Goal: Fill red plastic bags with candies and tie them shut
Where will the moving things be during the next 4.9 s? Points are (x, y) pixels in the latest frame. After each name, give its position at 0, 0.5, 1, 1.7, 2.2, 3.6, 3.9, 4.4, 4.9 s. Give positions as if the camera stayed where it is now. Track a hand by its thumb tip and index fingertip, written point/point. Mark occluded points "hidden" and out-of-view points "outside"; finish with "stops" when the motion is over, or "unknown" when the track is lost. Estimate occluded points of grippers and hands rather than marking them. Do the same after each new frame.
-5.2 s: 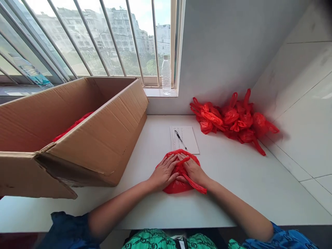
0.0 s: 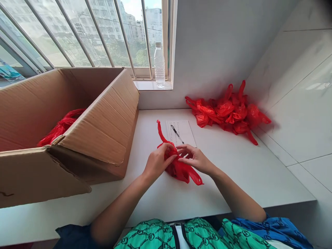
red plastic bag of candies: (177, 165) (184, 159) (185, 165) (181, 164) (180, 163) (190, 160) (188, 157) (195, 161) (191, 160)
left hand: (176, 155)/(173, 150) (162, 150)/(163, 149) (182, 158)/(185, 158) (179, 160)/(180, 155) (162, 152)/(164, 150) (157, 152)/(165, 143) (174, 171)/(182, 166) (181, 163)/(180, 159) (192, 178)/(189, 170)
right hand: (181, 158)/(176, 148) (198, 148)/(196, 149) (191, 158)/(188, 154) (192, 157)/(189, 153) (200, 148)/(201, 151) (222, 137)/(220, 139) (216, 140)/(216, 139) (218, 152)/(223, 150) (203, 165)/(200, 163)

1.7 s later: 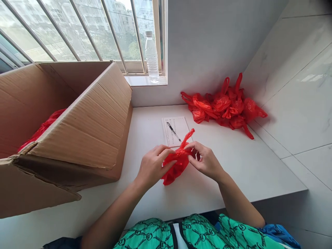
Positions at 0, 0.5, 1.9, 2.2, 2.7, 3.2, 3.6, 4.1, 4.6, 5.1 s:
red plastic bag of candies: (176, 165) (176, 164) (185, 162) (183, 158) (191, 161) (187, 159) (180, 162) (182, 152) (179, 157) (179, 157)
dark red snack packet with gold print: hidden hidden hidden hidden hidden hidden (184, 157) (184, 157) (181, 151) (180, 147)
left hand: (174, 160)/(175, 155) (157, 153)/(159, 150) (149, 155)/(157, 146) (169, 175)/(177, 169) (176, 163)/(176, 159) (188, 178)/(185, 169) (165, 168)/(162, 170) (173, 157)/(174, 142) (161, 154)/(166, 150) (161, 158)/(167, 150)
right hand: (188, 156)/(185, 152) (196, 147)/(197, 150) (218, 135)/(216, 137) (212, 138)/(212, 137) (214, 150)/(219, 148) (199, 165)/(196, 163) (198, 169)/(192, 149) (193, 155)/(189, 141) (183, 150)/(182, 148) (183, 152)/(184, 143)

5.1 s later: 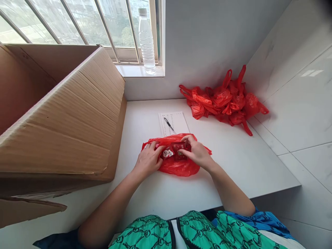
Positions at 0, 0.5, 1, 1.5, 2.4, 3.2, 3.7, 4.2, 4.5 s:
dark red snack packet with gold print: (180, 150) (200, 132) (173, 148) (173, 170) stops
small red candy with black label: hidden (185, 145) hidden hidden (172, 151) (171, 152) (177, 148) hidden hidden
left hand: (158, 157)/(164, 148) (166, 153)/(165, 147) (167, 152)/(168, 143) (165, 155)/(171, 151) (170, 154)/(170, 148) (163, 148)/(166, 155) (169, 163)/(172, 156) (170, 162)/(170, 162) (168, 158)/(169, 157)
right hand: (181, 150)/(182, 141) (203, 134)/(207, 128) (185, 144)/(178, 142) (191, 147)/(182, 143) (175, 155)/(177, 144) (176, 151)/(175, 153) (185, 146)/(181, 142) (180, 157)/(177, 151) (179, 157)/(179, 155)

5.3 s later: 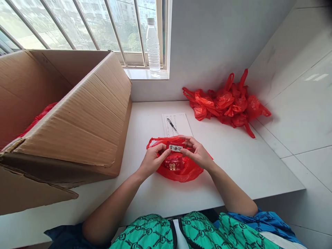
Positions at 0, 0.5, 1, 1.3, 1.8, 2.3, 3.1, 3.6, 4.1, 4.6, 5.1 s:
red plastic bag of candies: (179, 160) (179, 160) (180, 162) (183, 170) (182, 165) (180, 151) (172, 148) (172, 152) (167, 159) (169, 159) (169, 164)
small candy with white label: (176, 148) (181, 153) (181, 153) (182, 156) (180, 157) hidden hidden hidden hidden hidden hidden
left hand: (170, 150)/(168, 156) (155, 143)/(151, 133) (159, 151)/(156, 151) (156, 149)/(154, 148) (158, 140)/(156, 133) (149, 108)/(131, 81) (173, 125)/(170, 126) (170, 123)/(169, 124) (171, 124)/(177, 129) (149, 128)/(147, 121) (170, 158)/(170, 142)
right hand: (182, 150)/(180, 140) (218, 141)/(216, 142) (196, 158)/(203, 159) (194, 155)/(201, 160) (189, 153)/(195, 156) (230, 105)/(227, 116) (185, 112)/(170, 119) (182, 124)/(179, 130) (176, 138)/(171, 140) (200, 183)/(191, 171) (166, 168)/(167, 140)

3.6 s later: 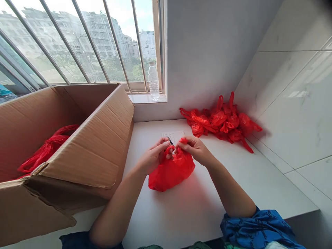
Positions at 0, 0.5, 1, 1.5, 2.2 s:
red plastic bag of candies: (171, 170) (167, 177) (170, 178) (170, 184) (172, 180)
left hand: (170, 143)/(169, 143) (171, 144)/(177, 148) (152, 147)/(150, 141) (172, 177)/(172, 161) (171, 179)/(170, 163)
right hand: (180, 143)/(179, 149) (176, 157)/(172, 159) (202, 204)/(193, 191) (168, 189)/(169, 158) (167, 189)/(167, 163)

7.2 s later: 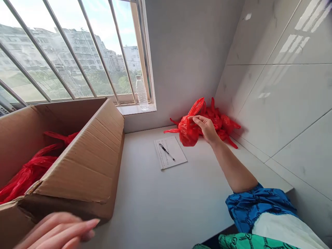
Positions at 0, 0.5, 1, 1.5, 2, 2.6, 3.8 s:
red plastic bag of candies: (189, 130) (163, 181) (168, 192) (165, 177) (167, 172) (162, 180) (164, 186)
right hand: (194, 119)/(189, 119) (178, 163)/(179, 165) (173, 188)/(172, 183) (188, 165)/(189, 169) (185, 162)/(186, 165) (175, 181)/(173, 185) (173, 181)/(168, 171)

